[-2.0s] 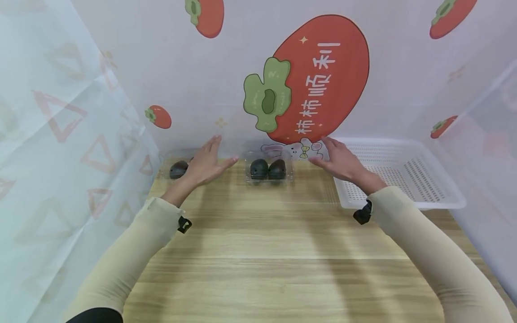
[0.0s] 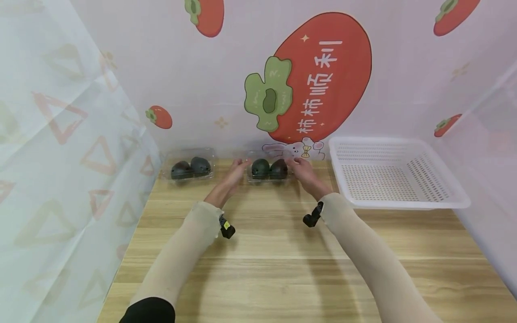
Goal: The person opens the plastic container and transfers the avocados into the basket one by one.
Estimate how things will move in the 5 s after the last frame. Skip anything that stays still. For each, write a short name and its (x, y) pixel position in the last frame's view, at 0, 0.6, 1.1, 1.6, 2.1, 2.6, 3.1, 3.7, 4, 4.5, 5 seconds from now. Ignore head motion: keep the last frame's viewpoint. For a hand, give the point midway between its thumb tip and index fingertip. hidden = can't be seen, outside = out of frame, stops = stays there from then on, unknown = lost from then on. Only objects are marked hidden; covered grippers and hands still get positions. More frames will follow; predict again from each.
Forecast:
clear plastic clamshell container with two avocados: (269, 169) (270, 168) (270, 169) (269, 169) (269, 174) (268, 179) (271, 189) (273, 195) stops
left hand: (245, 159) (249, 162) (249, 164) (249, 164) (248, 168) (249, 176) (252, 188) (253, 194) (253, 196) (253, 195) (250, 188)
right hand: (290, 159) (289, 162) (286, 164) (286, 166) (287, 168) (287, 174) (291, 183) (294, 192) (294, 194) (296, 193) (300, 191)

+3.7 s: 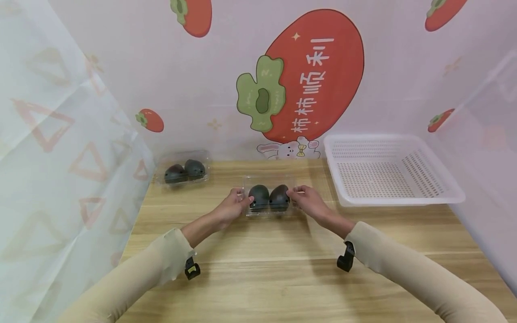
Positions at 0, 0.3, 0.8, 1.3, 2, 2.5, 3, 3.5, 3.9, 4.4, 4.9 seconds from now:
left hand: (249, 196) (249, 198) (249, 197) (245, 190) (256, 181) (279, 190) (291, 201) (296, 209) stops
right hand: (290, 192) (290, 194) (292, 193) (296, 192) (300, 198) (300, 207) (301, 213) stops

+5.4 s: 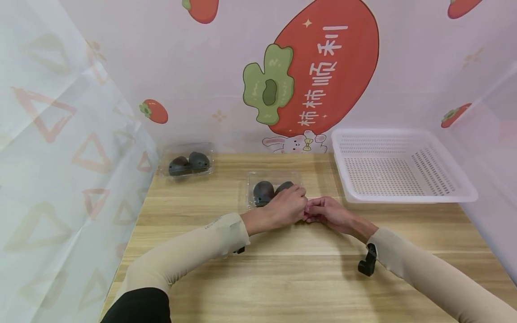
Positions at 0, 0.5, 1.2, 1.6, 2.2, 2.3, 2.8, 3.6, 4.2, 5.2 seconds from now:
left hand: (303, 210) (300, 210) (301, 210) (302, 209) (303, 210) (304, 211) (302, 203) (269, 181) (241, 181) (243, 199)
right hand: (305, 213) (306, 214) (306, 213) (304, 213) (304, 214) (304, 214) (305, 211) (310, 193) (295, 191) (272, 197)

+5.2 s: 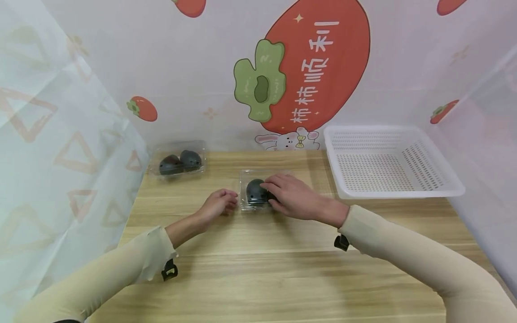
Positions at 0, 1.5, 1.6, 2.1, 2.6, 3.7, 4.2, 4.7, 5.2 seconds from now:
left hand: (235, 198) (241, 210) stops
right hand: (265, 195) (245, 205) (245, 206) (244, 208) (246, 209) (243, 208) (242, 208) (245, 207) (252, 204)

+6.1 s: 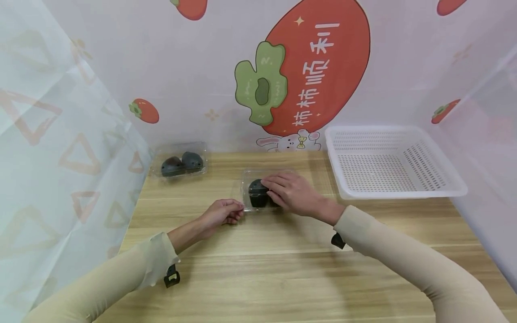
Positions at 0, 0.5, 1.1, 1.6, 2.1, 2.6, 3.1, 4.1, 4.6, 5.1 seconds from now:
left hand: (244, 210) (243, 210) (243, 210) (243, 209) (242, 205) (242, 201) (242, 199) (243, 204) stops
right hand: (265, 190) (272, 179) (273, 164) (273, 155) (277, 145) (283, 137) (290, 133) (289, 139) (290, 143) (289, 149)

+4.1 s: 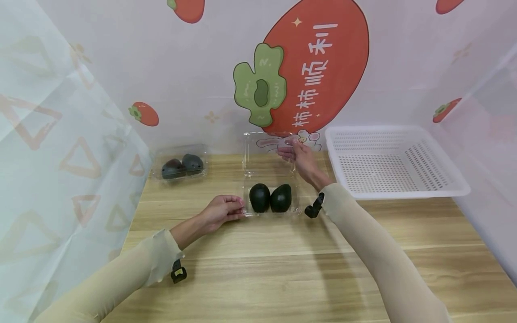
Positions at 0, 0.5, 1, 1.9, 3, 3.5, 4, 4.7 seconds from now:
left hand: (243, 206) (243, 206) (243, 208) (243, 210) (243, 210) (243, 203) (247, 199) (255, 202)
right hand: (289, 140) (290, 144) (289, 150) (288, 157) (290, 163) (291, 157) (281, 156) (270, 166)

